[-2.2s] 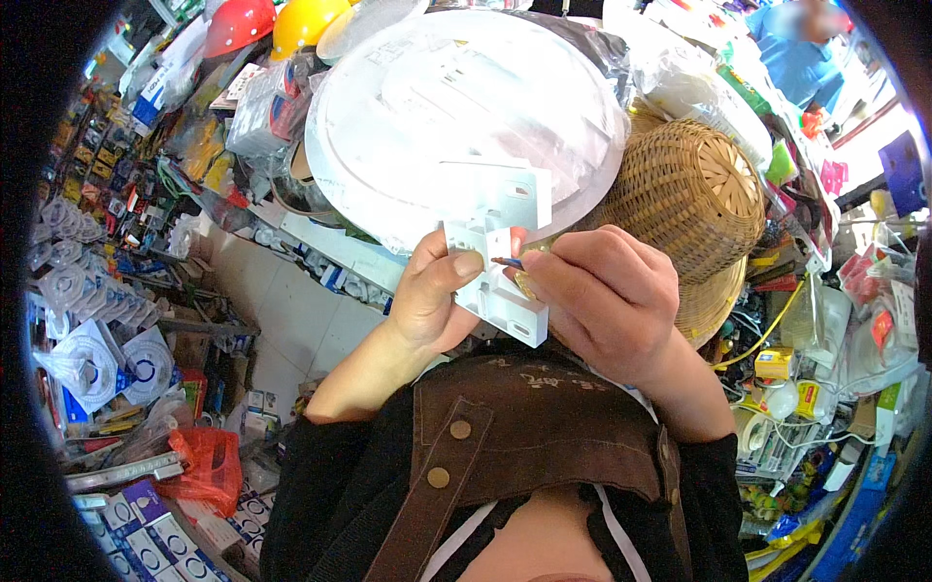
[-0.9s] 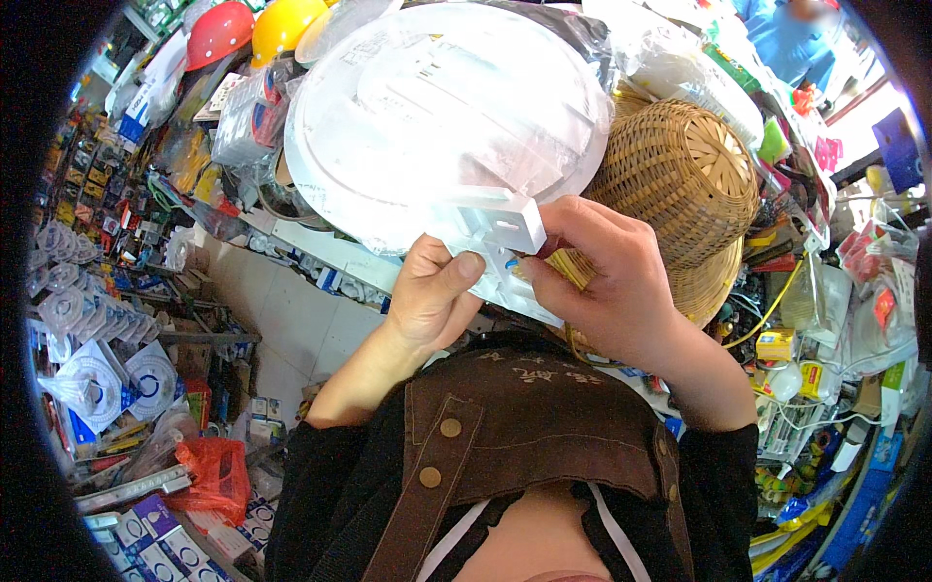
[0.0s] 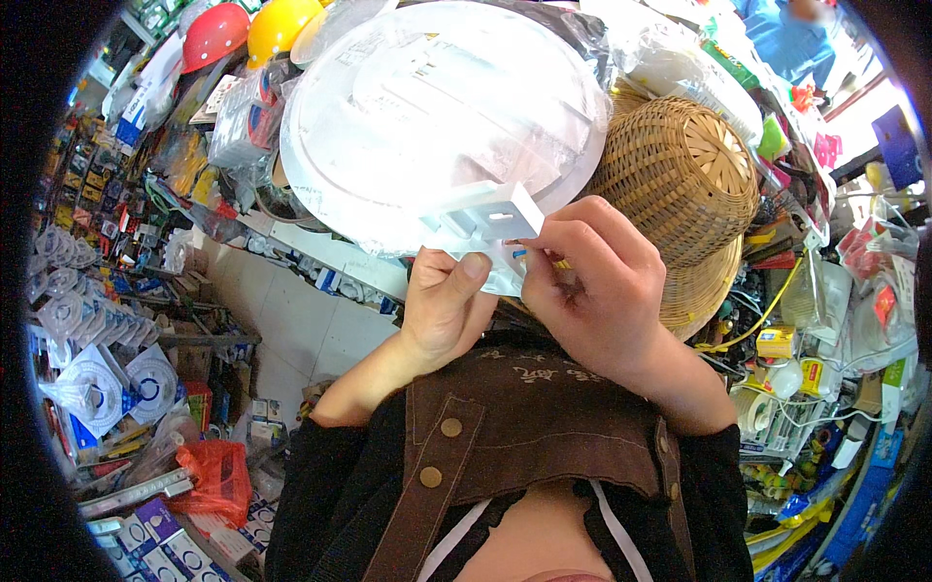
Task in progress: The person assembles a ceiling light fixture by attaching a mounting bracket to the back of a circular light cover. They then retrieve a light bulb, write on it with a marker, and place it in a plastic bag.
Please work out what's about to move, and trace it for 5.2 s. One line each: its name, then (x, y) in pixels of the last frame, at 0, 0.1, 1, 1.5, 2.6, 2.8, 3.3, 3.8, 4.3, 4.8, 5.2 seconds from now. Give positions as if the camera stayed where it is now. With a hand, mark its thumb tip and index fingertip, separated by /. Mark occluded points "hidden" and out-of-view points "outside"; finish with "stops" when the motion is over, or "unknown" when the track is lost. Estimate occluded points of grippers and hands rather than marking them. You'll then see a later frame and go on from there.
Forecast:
white plastic mounting bracket: (484, 240) (486, 238) (491, 257) (499, 336) (501, 269) (504, 260) (522, 246) (514, 197) (520, 146) (542, 135) (509, 126)
round white ceiling light: (443, 122) (443, 122) (443, 122) (443, 122) (443, 122) (443, 122) (443, 122) (443, 122) (418, 118) (433, 120) (436, 120)
yellow power cable: (743, 335) (743, 334) (736, 337) (736, 339) (734, 333) (736, 333) (733, 334) (556, 329) (559, 293) (564, 268) (555, 252)
left hand: (472, 263)/(495, 211) (478, 266)/(486, 212) (491, 280)/(490, 233) (500, 325)/(499, 291) (494, 279)/(504, 244) (488, 264)/(504, 230) (489, 269)/(500, 216) (480, 205)/(466, 164) (424, 132)/(423, 94) (428, 198)/(443, 162) (386, 258)/(417, 244)
right hand: (538, 262)/(541, 247) (539, 262)/(539, 246) (529, 276)/(529, 259) (526, 315)/(538, 295) (535, 292)/(538, 264) (540, 279)/(541, 257) (557, 264)/(549, 231) (583, 253)/(614, 201) (577, 130)/(554, 92) (573, 74)/(562, 72) (538, 76)/(536, 82)

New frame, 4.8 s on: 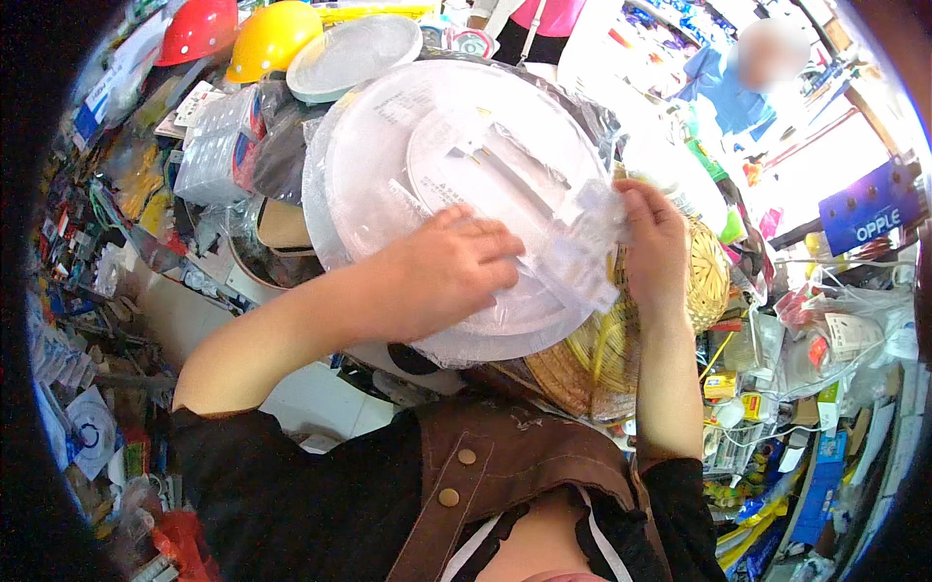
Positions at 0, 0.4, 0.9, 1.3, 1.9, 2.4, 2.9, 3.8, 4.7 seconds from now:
white plastic mounting bracket: (582, 244) (541, 224) (546, 223) (541, 218) (527, 191) (472, 155) (456, 160) (478, 144) (457, 143)
round white ceiling light: (460, 201) (453, 196) (459, 208) (458, 208) (461, 208) (460, 208) (453, 208) (456, 185) (432, 169)
yellow power cable: (597, 364) (580, 345) (586, 334) (589, 332) (596, 299) (583, 279) (572, 286) (551, 347) (698, 399)
left hand: (492, 304)/(504, 268) (465, 370)/(490, 354) (511, 157)/(528, 141) (527, 106)/(516, 99) (514, 104)/(519, 102) (514, 98)/(518, 97) (488, 96)/(492, 96) (462, 191)/(451, 99) (328, 264)/(342, 242)
right hand: (622, 196)/(608, 188) (579, 182)/(571, 184) (586, 189)/(582, 183) (584, 185)/(584, 180) (554, 181)/(559, 162) (506, 177)/(486, 154) (484, 163)/(471, 145) (707, 343)/(712, 338) (848, 385)/(850, 370)

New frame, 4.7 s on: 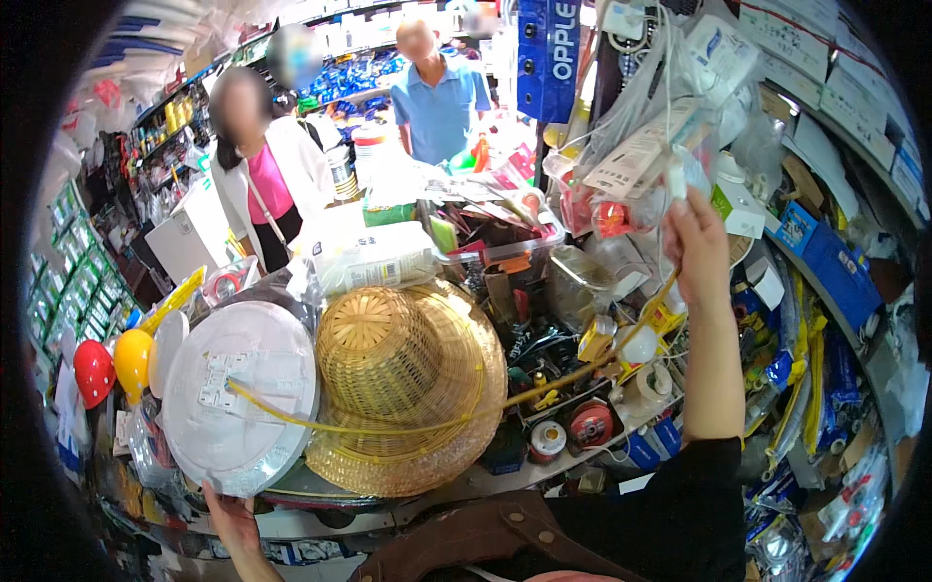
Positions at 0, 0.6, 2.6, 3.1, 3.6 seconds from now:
white plastic mounting bracket: (221, 380) (171, 366) (115, 270) (94, 301) (111, 329)
round white ceiling light: (240, 396) (200, 381) (183, 289) (163, 299) (159, 322)
yellow power cable: (466, 419) (500, 261) hidden hidden (494, 228)
left hand: (202, 482)/(214, 468) (170, 488)/(173, 474) (274, 480)/(235, 448) (259, 499)/(225, 461) (236, 488)/(216, 466)
right hand: (671, 202)/(661, 187) (695, 20)/(703, 11) unknown

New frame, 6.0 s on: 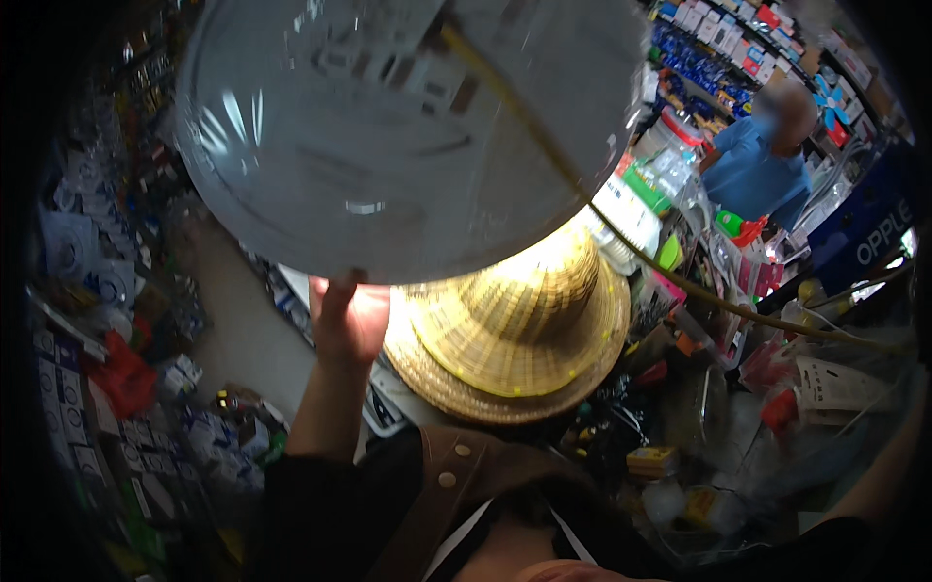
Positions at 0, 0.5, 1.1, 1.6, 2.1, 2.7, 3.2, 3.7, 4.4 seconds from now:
white plastic mounting bracket: (411, 41) (375, 52) (331, 71) (421, 125) (400, 129) (394, 129) (391, 134) (412, 140) (437, 163)
round white ceiling light: (408, 109) (397, 168) (351, 184) (427, 163) (415, 164) (408, 153) (421, 173) stops
yellow power cable: hidden hidden (468, 426) (483, 376) (449, 321) (418, 138) (473, 272) (464, 260) (493, 291)
left hand: (355, 274)/(340, 212) (299, 286)/(314, 227) (276, 298)/(295, 255) (342, 294)/(354, 258) (312, 266)/(328, 233) (313, 180)/(330, 174) (371, 134)/(383, 128) (392, 136)/(407, 127) (409, 165)/(416, 149)

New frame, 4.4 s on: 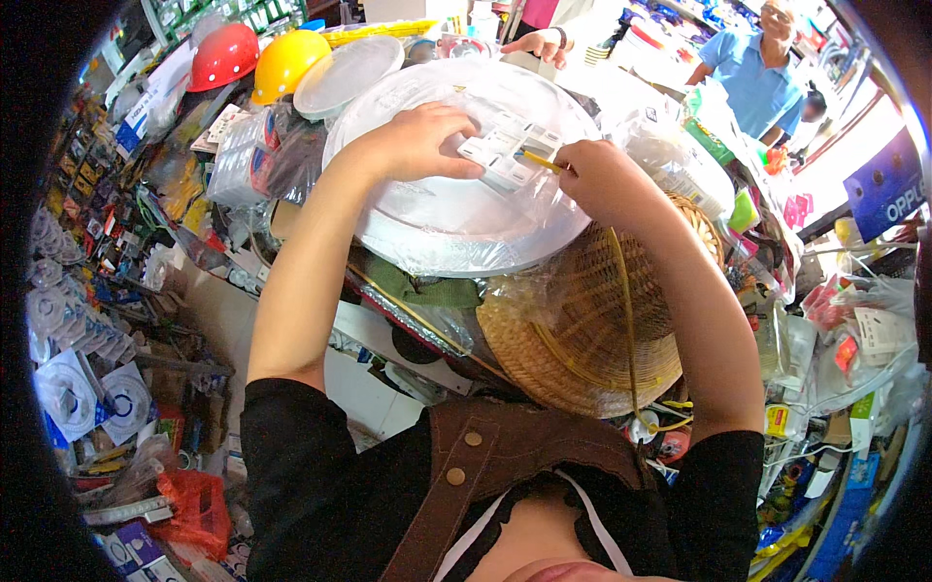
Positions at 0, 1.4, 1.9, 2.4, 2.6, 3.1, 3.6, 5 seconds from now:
white plastic mounting bracket: (508, 150) (490, 128) (472, 282) (477, 313) (478, 288) (299, 141) (425, 96) (550, 101)
yellow power cable: (626, 298) (593, 306) (591, 358) (571, 382) (572, 390) (573, 362) (771, 392) (673, 385)
left hand: (470, 160)/(465, 134) (420, 102)/(433, 80) (458, 273)/(457, 233) (461, 308)/(465, 281) (465, 301)/(462, 271) (324, 147)/(321, 121) (411, 101)/(401, 85) (485, 169)/(478, 135)
right hand: (566, 177)/(564, 176) (521, 190)/(513, 154) (538, 244)/(524, 218) (529, 284)/(508, 255) (522, 292)/(506, 268) (630, 288)/(628, 268) (896, 360)/(897, 344) (559, 125)/(559, 109)

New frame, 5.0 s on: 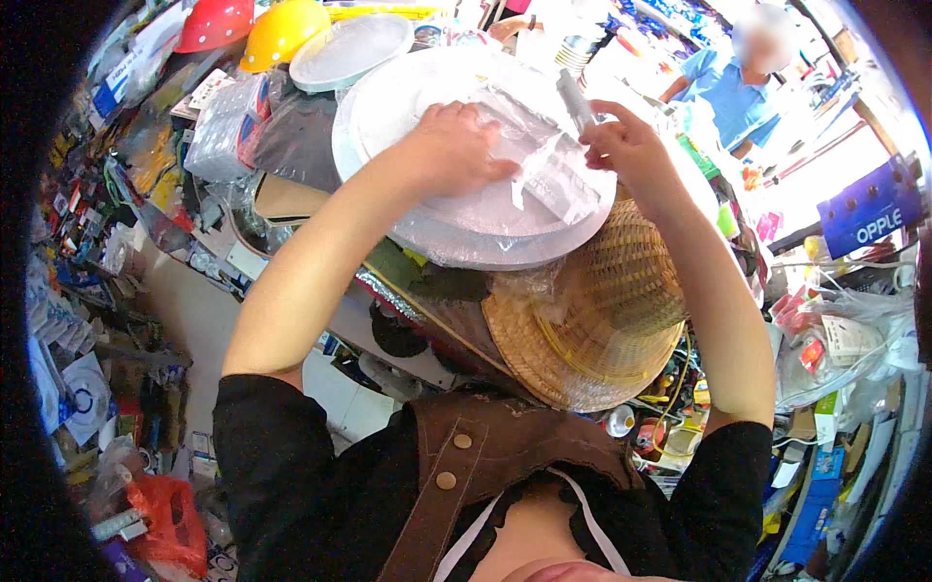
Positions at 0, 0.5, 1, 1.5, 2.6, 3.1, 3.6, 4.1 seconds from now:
white plastic mounting bracket: (577, 105) (534, 138) (550, 155) (524, 139) (504, 126) (500, 121) hidden hidden
round white ceiling light: (473, 157) (471, 149) (477, 159) (480, 162) (465, 157) (470, 157) (480, 169) (448, 109)
left hand: (501, 160)/(495, 127) (520, 211)/(527, 195) (504, 106)/(503, 95) (477, 60)/(487, 48) (509, 81)/(510, 72) (476, 78)/(445, 45) (481, 91)/(475, 69) (461, 89)/(474, 65)
right hand: (585, 128)/(581, 113) (556, 176)/(554, 148) (564, 198)/(563, 171) (531, 181)/(531, 153) (520, 173)/(509, 138) (508, 163)/(510, 130) (503, 177)/(503, 163) (597, 466)/(590, 452)

